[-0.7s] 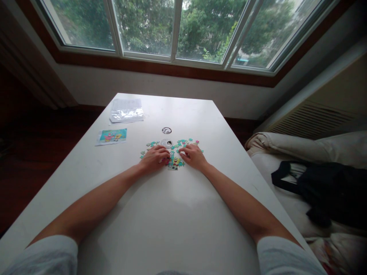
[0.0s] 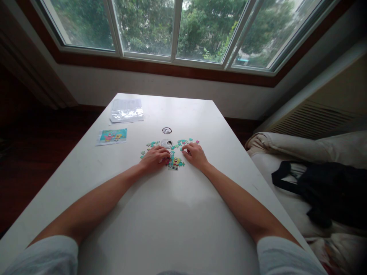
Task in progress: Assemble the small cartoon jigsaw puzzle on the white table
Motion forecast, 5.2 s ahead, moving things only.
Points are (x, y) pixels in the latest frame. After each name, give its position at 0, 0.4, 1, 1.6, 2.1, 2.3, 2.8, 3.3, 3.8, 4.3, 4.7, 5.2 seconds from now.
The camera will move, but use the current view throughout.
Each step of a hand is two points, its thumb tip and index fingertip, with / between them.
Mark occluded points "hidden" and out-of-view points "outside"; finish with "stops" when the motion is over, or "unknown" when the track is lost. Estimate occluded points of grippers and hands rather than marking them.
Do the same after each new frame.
left hand: (168, 160)/(171, 160) (168, 159)/(171, 160) (168, 159)/(169, 159) (152, 139)/(159, 146) (143, 135)/(151, 142) (155, 145)/(156, 143) (160, 151)/(162, 149) (160, 151)/(164, 147) (159, 150)/(162, 147) (161, 152)/(160, 151) (159, 153)/(165, 150) (159, 151)/(160, 150)
right hand: (183, 151)/(183, 151) (184, 151)/(183, 150) (184, 151)/(183, 151) (190, 145)/(191, 149) (189, 145)/(189, 149) (187, 147)/(187, 151) stops

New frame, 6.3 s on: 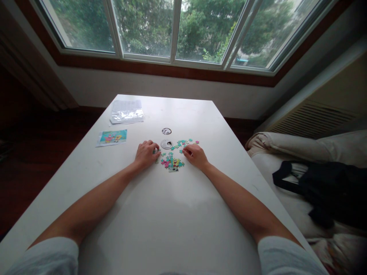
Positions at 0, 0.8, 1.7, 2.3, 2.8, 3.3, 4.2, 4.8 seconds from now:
teal jigsaw piece: (181, 151) (178, 155) (172, 157) (170, 159) hidden hidden hidden hidden
left hand: (160, 152)/(159, 150) (159, 151)/(160, 150) (164, 153)/(165, 153) (165, 154)/(166, 154) (166, 155)/(166, 155) (167, 158)/(168, 159) (171, 165)/(174, 157) (170, 165)/(174, 156)
right hand: (184, 151)/(184, 154) (178, 158)/(178, 158) (173, 166)/(172, 160) (172, 168)/(171, 162) (172, 168)/(171, 161) (172, 166)/(172, 162) (176, 161)/(174, 158) (200, 141)/(199, 144)

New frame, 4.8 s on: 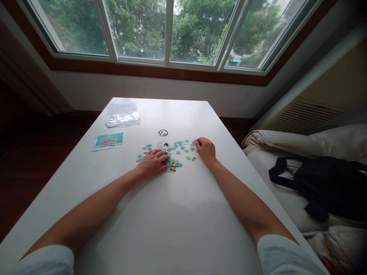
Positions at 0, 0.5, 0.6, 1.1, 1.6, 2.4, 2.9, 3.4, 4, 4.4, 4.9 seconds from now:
teal jigsaw piece with pink and dark markings: (194, 159) (194, 159) (194, 159) (194, 158) (187, 152) (177, 154) (171, 158) (169, 158) (169, 159) (161, 153) (162, 155)
left hand: (167, 167)/(171, 158) (167, 166)/(171, 157) (167, 166)/(171, 157) (167, 166)/(170, 158) (160, 156)/(163, 153) (165, 158)/(167, 157) (168, 160)/(167, 161) (166, 159)/(167, 160) (166, 158)/(167, 158) (161, 153)/(162, 152) (161, 155)/(163, 154)
right hand: (196, 141)/(195, 144) (196, 143)/(195, 145) (196, 143)/(195, 145) (194, 158)/(197, 155) (188, 151)/(188, 151) (177, 155)/(177, 152) (172, 159)/(174, 159) (171, 160)/(174, 158) (170, 163)/(172, 162) (173, 160)/(172, 161) (171, 164)/(169, 163)

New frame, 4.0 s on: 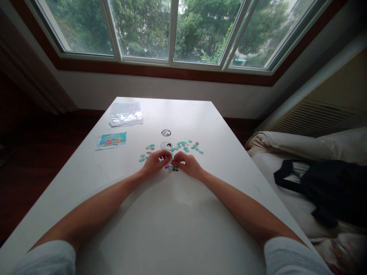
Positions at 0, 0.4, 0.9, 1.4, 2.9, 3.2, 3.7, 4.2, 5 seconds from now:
teal jigsaw piece with pink and dark markings: (171, 159) (164, 153) (164, 155) (164, 156) (166, 158) hidden hidden hidden hidden
left hand: (169, 159)/(170, 158) (164, 153)/(165, 152) (164, 155)/(166, 154) (164, 157)/(166, 155) (166, 160)/(167, 161) stops
right hand: (173, 164)/(175, 162) (176, 160)/(175, 161) (174, 164)/(172, 163) (173, 165)/(172, 163) (174, 165)/(172, 164) (174, 165)/(172, 163) (174, 165)/(172, 164) (174, 165)/(172, 163) (198, 145)/(196, 145)

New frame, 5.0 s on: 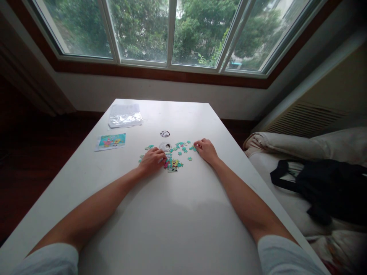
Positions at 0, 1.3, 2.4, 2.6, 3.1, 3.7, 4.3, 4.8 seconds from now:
right hand: (197, 146)/(194, 146) (193, 150)/(191, 148) (191, 148)/(189, 148) stops

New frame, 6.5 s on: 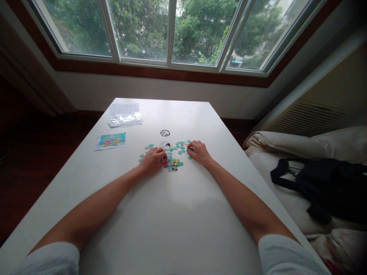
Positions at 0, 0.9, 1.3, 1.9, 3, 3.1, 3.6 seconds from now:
right hand: (190, 151)/(188, 150) (186, 152)/(181, 153) (186, 151)/(181, 151) (185, 153)/(181, 153) (184, 154)/(181, 156) stops

